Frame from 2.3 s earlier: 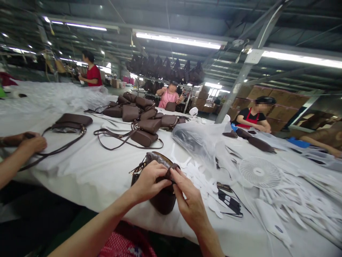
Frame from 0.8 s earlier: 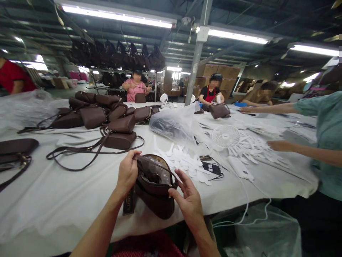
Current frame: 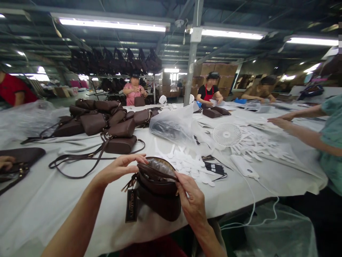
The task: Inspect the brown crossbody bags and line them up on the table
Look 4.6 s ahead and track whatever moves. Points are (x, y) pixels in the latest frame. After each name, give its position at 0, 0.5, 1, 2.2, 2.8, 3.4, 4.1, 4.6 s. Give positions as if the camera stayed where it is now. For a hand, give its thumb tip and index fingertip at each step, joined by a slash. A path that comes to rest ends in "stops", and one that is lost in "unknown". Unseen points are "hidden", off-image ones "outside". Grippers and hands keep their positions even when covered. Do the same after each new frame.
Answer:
brown crossbody bag: (159, 188) (157, 187) (157, 187) (154, 183) (162, 190) (178, 182) (151, 186) (155, 182)
left hand: (140, 168)/(145, 166) (143, 173)/(145, 169) (142, 154)/(142, 158) (178, 191)/(180, 194) (157, 170)/(158, 174) (152, 179)/(153, 182) (142, 196)/(148, 179) (150, 194)/(155, 184)
right hand: (179, 183)/(173, 172) (178, 185)/(173, 176) (175, 187)/(172, 177) (174, 201)/(177, 173) (172, 191)/(175, 188) (192, 172)/(193, 166) (151, 171)/(154, 180) (153, 178)/(160, 184)

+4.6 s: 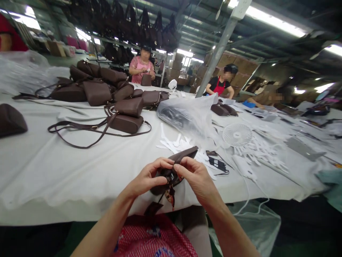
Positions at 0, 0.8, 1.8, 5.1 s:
brown crossbody bag: (174, 168) (179, 160) (177, 159) (274, 130)
brown crossbody bag: (128, 106) (128, 106) (128, 106) (158, 135)
left hand: (168, 180)/(171, 170) (176, 176)/(187, 173) (173, 174)/(176, 170) (147, 141)/(147, 123)
right hand: (174, 165)/(179, 172) (189, 177)/(188, 176) (182, 172)/(180, 173) (192, 173)/(190, 154)

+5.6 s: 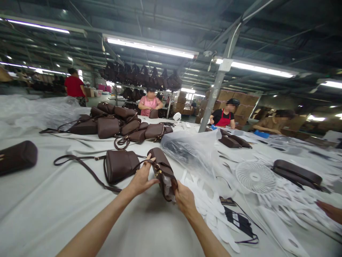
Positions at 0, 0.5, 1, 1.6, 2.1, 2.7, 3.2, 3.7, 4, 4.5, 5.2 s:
brown crossbody bag: (164, 173) (177, 222) (173, 215) (164, 206) (167, 208) (173, 213) (171, 218) (171, 218) (162, 220) (167, 217) (169, 213)
black hang tag with string: (227, 201) (227, 201) (227, 201) (227, 201) (235, 198) (254, 190) (241, 255) outside outside (178, 222) (180, 205)
left hand: (158, 177)/(156, 158) (170, 194)/(171, 200) (163, 199)/(167, 181) (150, 207)/(145, 184) unknown
right hand: (175, 183)/(171, 185) (157, 208)/(158, 196) (224, 233)/(217, 230) (202, 198)/(198, 193) unknown

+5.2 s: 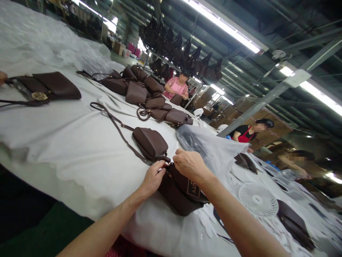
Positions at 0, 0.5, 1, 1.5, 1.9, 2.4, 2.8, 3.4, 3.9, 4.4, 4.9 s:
black hang tag with string: (194, 188) (182, 183) (174, 182) (177, 179) (178, 177) (182, 177) (185, 177) (185, 178) (185, 179) stops
left hand: (165, 170)/(170, 169) (168, 166)/(171, 168) (161, 160)/(163, 164) (164, 157)/(164, 159) (165, 157)/(164, 159) (165, 156)/(164, 158) (169, 162)/(164, 161) (168, 160)/(165, 161) stops
right hand: (176, 159)/(177, 165) (172, 161)/(172, 164) (168, 162)/(164, 164) (167, 158)/(166, 162) (170, 158)/(167, 160) (169, 159)/(166, 161) (170, 159)/(166, 161) (169, 159)/(166, 161) (170, 158)/(167, 161) stops

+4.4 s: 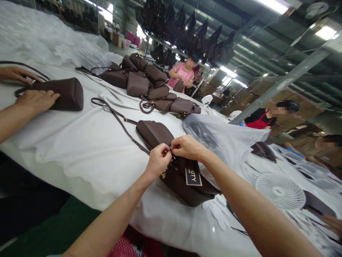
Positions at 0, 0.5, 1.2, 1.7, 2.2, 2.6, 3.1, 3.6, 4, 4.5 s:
brown crossbody bag: (188, 183) (189, 182) (189, 182) (188, 182) (187, 182) (189, 181) (190, 180) (194, 176) (185, 178) (188, 181)
black hang tag with string: (193, 173) (195, 174) (196, 173) (196, 174) (196, 173) (200, 171) (160, 179) hidden hidden hidden
left hand: (170, 154)/(170, 155) (172, 152)/(171, 154) (173, 152)/(171, 154) (171, 153)/(170, 153) (170, 153)/(169, 153) (172, 153)/(168, 153) (168, 154)/(165, 154) (161, 152)/(160, 151) (158, 150)/(157, 147) (155, 143)/(154, 146)
right hand: (176, 151)/(173, 153) (175, 150)/(171, 152) (176, 150)/(172, 152) (175, 151)/(172, 152) (175, 150)/(172, 152) (177, 147)/(172, 149) (191, 191)/(175, 176) (166, 174)/(165, 172) (173, 147)/(168, 146) (168, 146)/(166, 147)

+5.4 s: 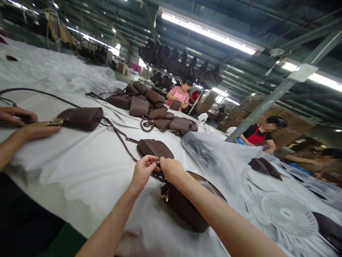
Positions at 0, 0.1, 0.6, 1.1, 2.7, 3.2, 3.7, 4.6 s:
brown crossbody bag: (191, 203) (193, 203) (192, 206) (189, 201) hidden (190, 241) (197, 250) (196, 243)
brown crossbody bag: (155, 149) (155, 149) (155, 149) (155, 149) (153, 143) (163, 149) stops
black hang tag with string: (158, 176) (162, 177) (164, 178) (128, 182) hidden hidden outside outside
left hand: (159, 166)/(161, 162) (159, 169)/(165, 163) (161, 174)/(159, 173) (121, 181)/(118, 181) (141, 138)/(143, 135) (149, 179)/(147, 177) (160, 97)/(161, 95) (237, 73)/(252, 73)

